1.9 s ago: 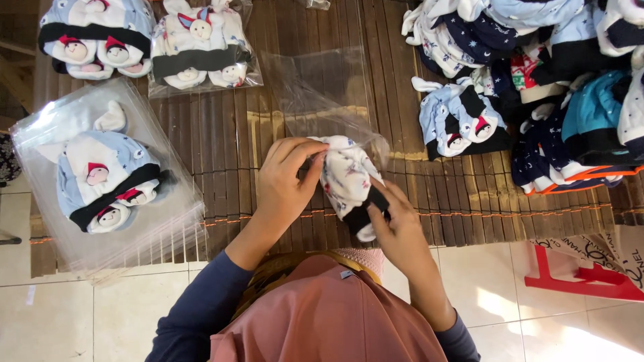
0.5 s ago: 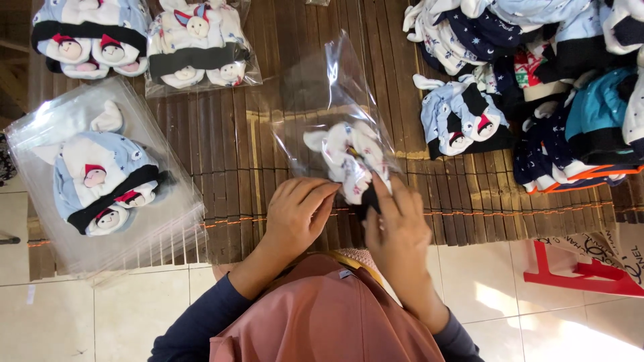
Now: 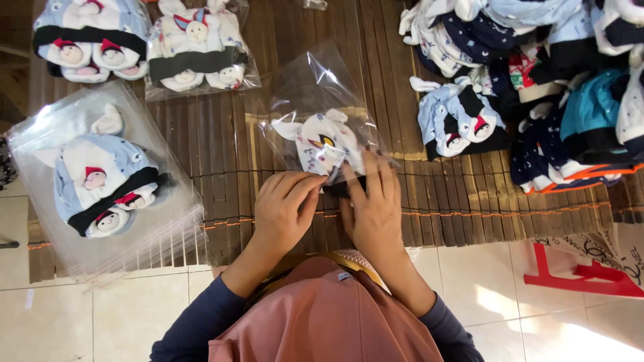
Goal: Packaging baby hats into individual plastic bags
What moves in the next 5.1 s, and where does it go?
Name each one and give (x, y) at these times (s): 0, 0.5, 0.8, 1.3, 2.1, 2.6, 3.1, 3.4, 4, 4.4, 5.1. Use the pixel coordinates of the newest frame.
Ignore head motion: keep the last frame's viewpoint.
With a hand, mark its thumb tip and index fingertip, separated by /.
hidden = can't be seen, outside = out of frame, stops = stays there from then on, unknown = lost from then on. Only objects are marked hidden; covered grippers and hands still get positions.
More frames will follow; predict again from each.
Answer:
white patterned baby hat with booties: (330, 153) (336, 156) (335, 153) (322, 130) (301, 108) (300, 107) (303, 110) (316, 123) (312, 123) (317, 122) (329, 127)
clear plastic bag: (322, 121) (323, 117) (317, 113) (317, 117) (302, 113) (304, 117) (305, 121) (320, 139) (316, 137) (318, 128) (328, 131)
left hand: (317, 185)/(326, 177) (318, 188)/(326, 179) (325, 187)/(333, 181) (333, 192)/(340, 188) (317, 192)/(328, 181) (256, 186)/(263, 173) (289, 178)/(293, 172) (270, 193)/(274, 185) (265, 180)/(268, 172) (259, 167)/(260, 156) (275, 164)/(265, 145)
right hand: (343, 198)/(346, 166) (340, 204)/(324, 181) (340, 214)/(330, 186) (321, 169)/(307, 140) (320, 136)/(302, 113) (405, 208)/(384, 195) (365, 138)/(365, 137) (385, 157)/(381, 158) (380, 152)/(375, 147) (391, 143)/(386, 141) (384, 149)/(390, 157)

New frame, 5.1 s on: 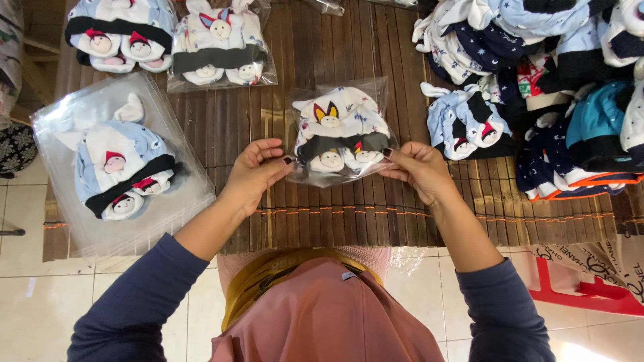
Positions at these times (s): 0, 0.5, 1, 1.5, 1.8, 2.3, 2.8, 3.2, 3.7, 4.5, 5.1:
white patterned baby hat with booties: (341, 129) (338, 121) (349, 122) (350, 140) (339, 108) (221, 18) (227, 6) (217, 26) stops
clear plastic bag: (340, 133) (338, 128) (348, 125) (352, 138) (342, 106) (224, 19) (230, 11) (219, 30) stops
light blue baby hat with booties: (123, 166) (123, 166) (123, 166) (123, 166) (123, 166) (123, 166) (123, 166) (123, 166) (123, 166) (100, 153) (75, 160)
left hand: (288, 162)/(279, 144) (284, 180)/(294, 183) (281, 152)/(282, 156) (305, 169)/(297, 148) (282, 143)/(284, 116) (168, 47)/(166, 24) (245, 30)/outside (261, 28)/outside unknown
right hand: (392, 152)/(398, 161) (395, 126)/(401, 140) (402, 149)/(410, 157) (399, 161)/(399, 151) (385, 140)/(390, 116) (267, 43)/(270, 20) (265, 70)/(262, 27) (367, 165)/(367, 147) (400, 196)/(402, 179) (205, 218)/(188, 196) (176, 200)/(173, 195)

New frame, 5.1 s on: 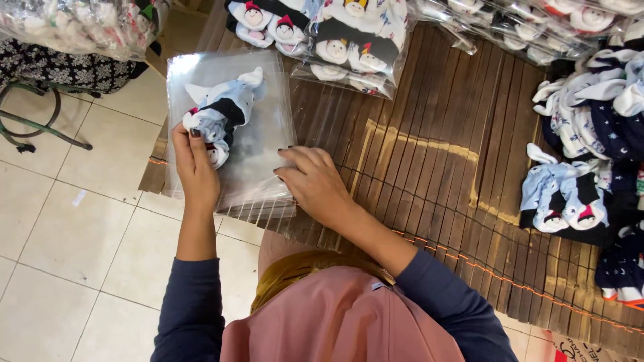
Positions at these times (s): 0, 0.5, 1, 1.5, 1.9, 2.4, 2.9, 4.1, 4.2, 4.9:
light blue baby hat with booties: (221, 116) (234, 115) (248, 129) (262, 134) stops
clear plastic bag: (247, 141) (279, 140) (323, 152) (448, 160) (470, 152) (476, 154) (483, 155) stops
light blue baby hat with ears: (563, 198) (563, 198) (563, 198) (563, 198) (563, 198) (563, 198) (563, 198) (576, 193) (580, 193) (496, 211)
light blue baby bootie: (586, 202) (586, 202) (586, 202) (586, 202) (586, 202) (586, 202) (598, 200) (443, 234) (448, 234) (452, 241)
light blue baby bootie: (551, 209) (551, 209) (551, 209) (551, 209) (551, 209) (551, 209) (551, 209) (561, 201) (577, 205) (481, 237)
left hand: (193, 128)/(202, 120) (208, 132)/(196, 121) (245, 157)/(250, 145) (405, 245)/(419, 202) (415, 215)/(425, 200) (420, 229)/(428, 213) (413, 215)/(417, 201) (428, 222)/(440, 206) (427, 223)/(440, 206) (441, 217)/(449, 195)
right hand: (281, 177)/(278, 172) (340, 170)/(331, 165) (383, 175)/(378, 171) (485, 214)/(483, 205) (494, 215)/(514, 193) (482, 226)/(493, 213) (570, 206)/(618, 200) (551, 209)/(576, 200) (569, 209)/(590, 202) (462, 244)/(485, 243)

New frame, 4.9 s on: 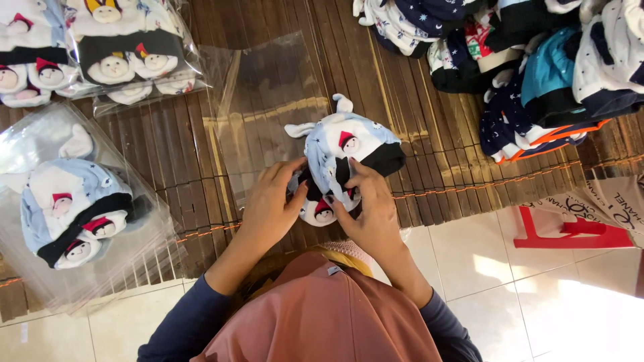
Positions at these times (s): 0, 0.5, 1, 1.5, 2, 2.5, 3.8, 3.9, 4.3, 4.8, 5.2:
light blue baby bootie: (315, 204) (324, 217) (324, 217) (324, 217) (324, 217) (324, 217) (384, 194) (374, 194) (357, 196) (351, 200) (349, 194)
light blue baby bootie: (342, 184) (350, 191) (416, 181) (380, 195) (376, 180) (387, 174) stops
left hand: (305, 183)/(304, 157) (330, 184)/(332, 176) (345, 183)/(338, 169) (340, 162)/(341, 161) (341, 173)/(342, 169) (341, 168)/(340, 166) (339, 168)/(343, 163) (342, 169)/(345, 165) (347, 179)/(347, 175) (331, 183)/(332, 172) (334, 191)/(334, 182)
right hand: (334, 197)/(349, 186) (341, 205)/(353, 197) (412, 186)/(420, 181) (376, 203)/(378, 194) (360, 191)/(380, 172) (340, 217)/(346, 205) (389, 204)/(392, 196) (380, 203)/(383, 195) (349, 194)/(354, 189) (343, 201)/(349, 191) (349, 194)/(351, 188)

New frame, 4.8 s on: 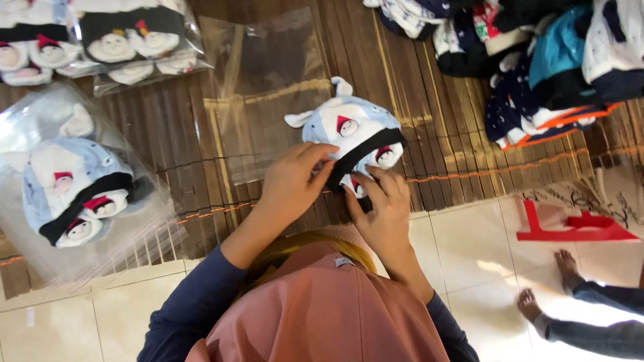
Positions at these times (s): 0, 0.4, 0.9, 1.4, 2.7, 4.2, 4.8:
clear plastic bag: (269, 96) (269, 96) (269, 96) (269, 96) (269, 96) (278, 111) (272, 112)
light blue baby hat with ears: (351, 134) (354, 133) (352, 136) (350, 136) (357, 154) (410, 140) (429, 143)
light blue baby bootie: (354, 185) (352, 179) (356, 182) (356, 180) (357, 200) hidden hidden
light blue baby bootie: (386, 156) (386, 156) (386, 156) (384, 163) (384, 183) hidden hidden
left hand: (334, 168)/(336, 156) (338, 176)/(337, 166) (335, 189)/(333, 174) (326, 186)/(342, 165) (325, 199)/(347, 182) (297, 188)/(298, 168) (295, 171)/(292, 151)
right hand: (346, 187)/(353, 176) (353, 179)/(354, 173) (367, 181)/(368, 166) (390, 142)/(402, 136) (377, 156)/(402, 138) (417, 173)/(423, 162) (431, 173)/(442, 163)

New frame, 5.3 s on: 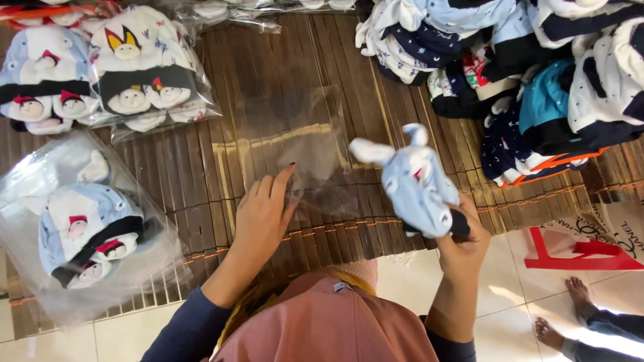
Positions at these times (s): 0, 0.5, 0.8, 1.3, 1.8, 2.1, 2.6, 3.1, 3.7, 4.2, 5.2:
clear plastic bag: (292, 149) (295, 148) (290, 145) (283, 130) (277, 126) (270, 134) (284, 143) (285, 137) (280, 130) (274, 135) (284, 138)
light blue baby hat with ears: (420, 188) (344, 266) (336, 268) (339, 217) (342, 213) (349, 229) (333, 211) (330, 194) (309, 169) (309, 175) (303, 173)
left hand: (293, 201)/(291, 167) (301, 185)/(284, 146) (300, 176)/(282, 139) (299, 192)/(306, 167) (291, 196)/(297, 174) (283, 184)/(280, 170) (288, 190)/(282, 156) (291, 192)/(289, 163) (302, 196)/(307, 170) (312, 205)/(312, 181) (283, 219)/(283, 196)
right hand: (425, 219)/(435, 208) (375, 278)/(368, 261) (365, 279)/(359, 263) (367, 241)/(360, 223) (369, 235)/(365, 219) (381, 247)/(376, 230) (363, 232)/(360, 214) (351, 219)/(353, 205) (318, 206)/(324, 177) (337, 195)/(336, 178) (349, 188)/(352, 173)

